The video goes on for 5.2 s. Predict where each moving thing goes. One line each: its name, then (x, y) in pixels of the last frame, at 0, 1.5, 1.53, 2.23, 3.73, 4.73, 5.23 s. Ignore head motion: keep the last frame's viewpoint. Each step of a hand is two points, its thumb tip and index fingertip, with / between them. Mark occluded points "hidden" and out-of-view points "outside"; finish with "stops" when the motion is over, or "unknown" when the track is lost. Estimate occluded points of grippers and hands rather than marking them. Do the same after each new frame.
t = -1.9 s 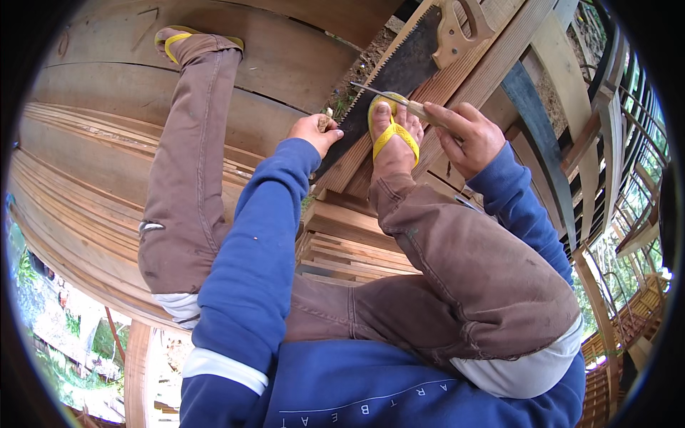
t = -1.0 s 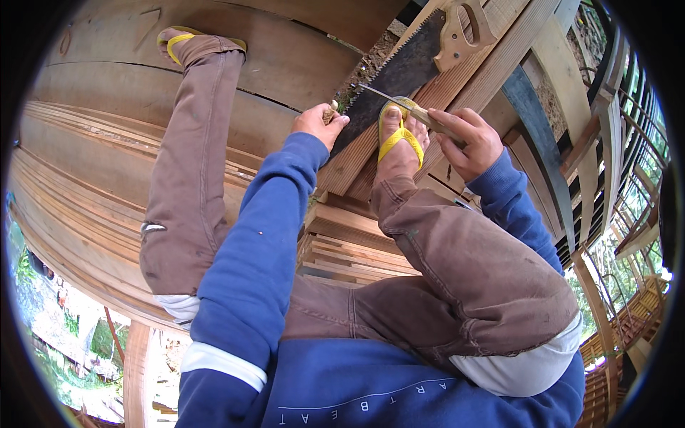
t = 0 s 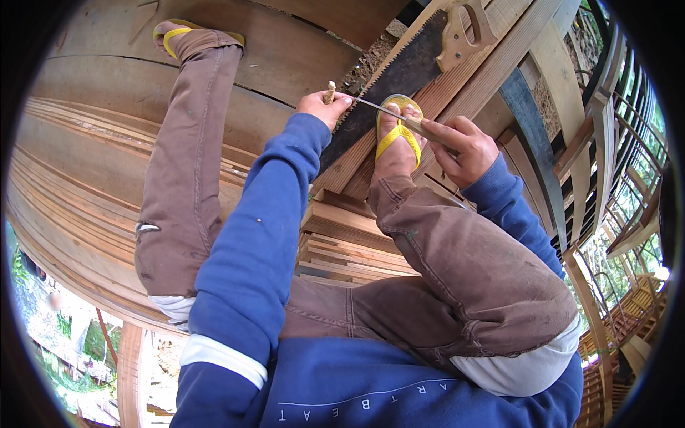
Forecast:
metal file with wooden handle: (406, 120) (401, 117) (401, 117) (402, 109) (395, 115) (378, 68) (398, 117)
small pale wooden stick tool: (330, 93) (327, 88) (327, 88) (327, 87) (323, 87) (280, 100) (319, 87)
left hand: (351, 99)/(349, 101) (349, 91)/(345, 97) (350, 91)/(345, 97) (351, 93)/(345, 100) (348, 93)/(343, 98) (289, 57)/(299, 67) (343, 93)/(341, 99)
right hand: (438, 147)/(427, 127) (430, 141)/(417, 117) (430, 141)/(417, 117) (432, 132)/(422, 113) (422, 138)/(404, 111) (403, 108)/(390, 77) (425, 140)/(412, 117)

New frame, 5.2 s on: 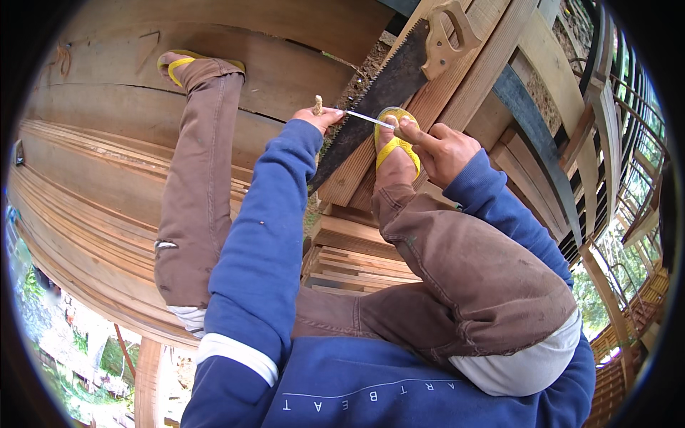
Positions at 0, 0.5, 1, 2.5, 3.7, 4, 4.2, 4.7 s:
metal file with wooden handle: (394, 128) (394, 130) (390, 127) (404, 109) (402, 112) (401, 112) (399, 113) (394, 131)
left hand: (341, 110)/(340, 115) (347, 110)/(342, 116) (347, 110)/(342, 114) (346, 123)/(345, 115) (340, 116)/(342, 111) (344, 118)/(348, 113) (342, 117)/(346, 111) (338, 134)/(334, 130)
right hand: (420, 148)/(405, 128) (419, 151)/(403, 126) (417, 149)/(397, 124) (423, 135)/(422, 109) (424, 138)/(420, 113) (421, 138)/(419, 114) (421, 139)/(418, 115) (420, 154)/(405, 131)

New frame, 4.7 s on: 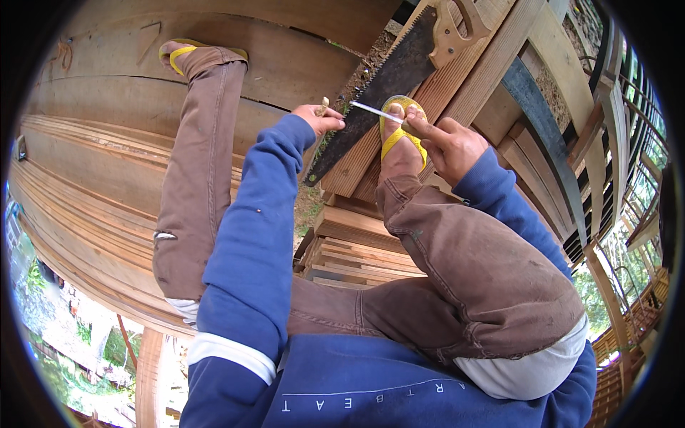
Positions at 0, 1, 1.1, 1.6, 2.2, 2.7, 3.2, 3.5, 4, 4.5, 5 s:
metal file with wooden handle: (400, 121) (387, 129) (386, 126) (377, 123) (381, 82) (392, 129) (389, 134) (387, 136) (377, 129) (353, 112) (380, 111)
small pale wooden stick tool: (323, 108) (332, 116) (331, 114) (328, 112) (321, 114) (327, 120) (331, 119) (333, 117) (336, 116) (331, 113) (325, 126)
left hand: (343, 123)/(339, 120) (350, 125)/(340, 125) (349, 124)/(340, 124) (347, 121)/(338, 122) (346, 123)/(337, 120) (346, 127)/(333, 131) (347, 126)/(338, 129) (347, 126)/(339, 128) (349, 125)/(340, 124) (351, 122)/(339, 126) (344, 135)/(332, 136)
right hand: (427, 145)/(412, 121) (415, 150)/(395, 124) (412, 148)/(394, 123) (398, 136)/(382, 114) (401, 111)/(393, 81) (417, 151)/(400, 130) (414, 156)/(396, 135) (412, 159)/(393, 136) (402, 151)/(383, 127) (380, 130)/(366, 106) (401, 133)/(386, 108)

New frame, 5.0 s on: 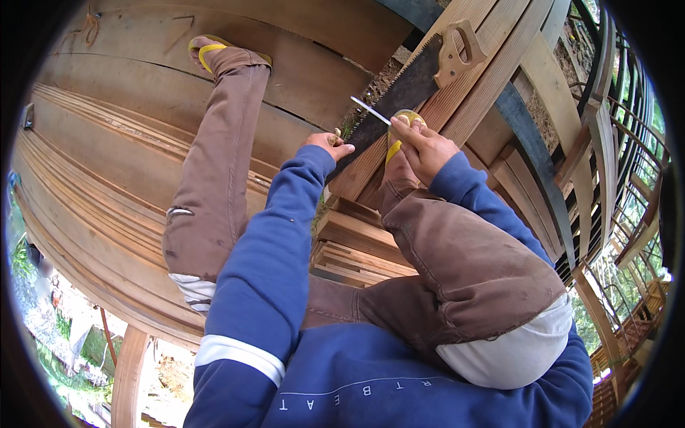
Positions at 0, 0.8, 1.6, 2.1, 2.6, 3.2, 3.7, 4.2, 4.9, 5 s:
metal file with wooden handle: (389, 123) (390, 140) (355, 110) (399, 142) (390, 141) (382, 135) (374, 93) (408, 129) (399, 136) (398, 135)
small pale wooden stick tool: (334, 137) (334, 137) (337, 138) (335, 137) (335, 137) (334, 136) (336, 134) (339, 128) stops
left hand: (351, 146)/(339, 147) (350, 146)/(341, 146) (354, 145)/(344, 144) (352, 146)/(341, 145) (350, 146)/(339, 146) (351, 145)/(339, 145) (352, 146)/(340, 146) (356, 138)/(344, 137) stops
right hand: (406, 143)/(394, 121) (414, 160)/(397, 139) (382, 131)/(368, 110) (415, 158)/(403, 142) (409, 160)/(396, 140) (398, 146)/(385, 130) (388, 125)/(380, 99) (424, 153)/(415, 126) (419, 153)/(407, 138) (416, 152)/(405, 136)

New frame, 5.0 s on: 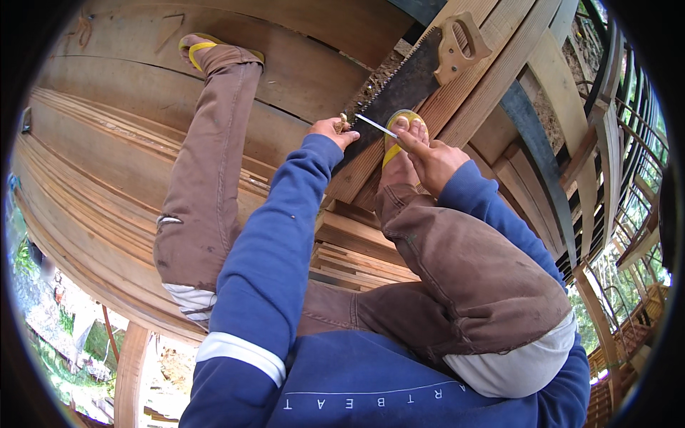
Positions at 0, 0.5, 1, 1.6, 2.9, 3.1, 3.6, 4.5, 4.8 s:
metal file with wooden handle: (396, 136) (376, 123) (402, 97) (420, 116) (392, 134) (391, 137) (385, 135) (356, 112) (394, 106)
hand saw with wooden handle: (409, 85) (407, 85) (409, 83) (407, 93) (406, 104) (407, 105) (412, 102) (407, 98) (407, 101)
small pale wooden stick tool: (340, 123) (342, 122) (340, 124) (335, 104) (333, 108) (335, 106) (337, 105) (329, 104) (330, 100)
left hand: (357, 135)/(345, 131) (358, 134)/(346, 130) (357, 134)/(347, 127) (348, 123)/(342, 113) (343, 118)/(332, 119) (347, 118)/(335, 119) (346, 115)/(334, 117) (343, 116)/(329, 116) (342, 116)/(338, 109)
right hand: (415, 154)/(404, 136) (394, 138)/(382, 120) (413, 124)/(409, 93) (434, 143)/(431, 112) (419, 164)/(402, 138) (415, 166)/(398, 139) (407, 161)/(392, 130) (378, 136)/(366, 110) (405, 135)/(409, 102)

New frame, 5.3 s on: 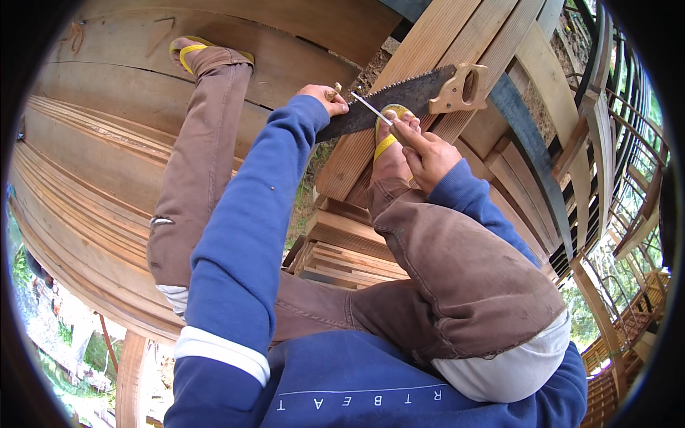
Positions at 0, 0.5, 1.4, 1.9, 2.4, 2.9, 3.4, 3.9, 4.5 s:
metal file with wooden handle: (389, 122) (384, 130) (348, 91) (386, 129) (373, 124) (350, 96) (387, 114) (389, 129) (382, 125)
small pale wooden stick tool: (333, 92) (322, 101) (325, 104) (330, 103) (328, 101) (327, 98) (334, 94) (320, 102) (324, 100)
left hand: (343, 107)/(339, 106) (332, 113)/(321, 112) (334, 110)/(322, 109) (338, 113)/(326, 106) (337, 113)/(326, 112) (336, 112)/(326, 111) (344, 111)/(340, 107) (332, 115)/(319, 111) (333, 114)/(320, 112)
right hand: (409, 152)/(395, 122) (405, 154)/(391, 129) (365, 113)/(360, 89) (404, 153)/(392, 126) (391, 143)/(380, 117) (367, 115)/(360, 92) (407, 141)/(399, 114) (409, 155)/(395, 127) (397, 147)/(388, 118)

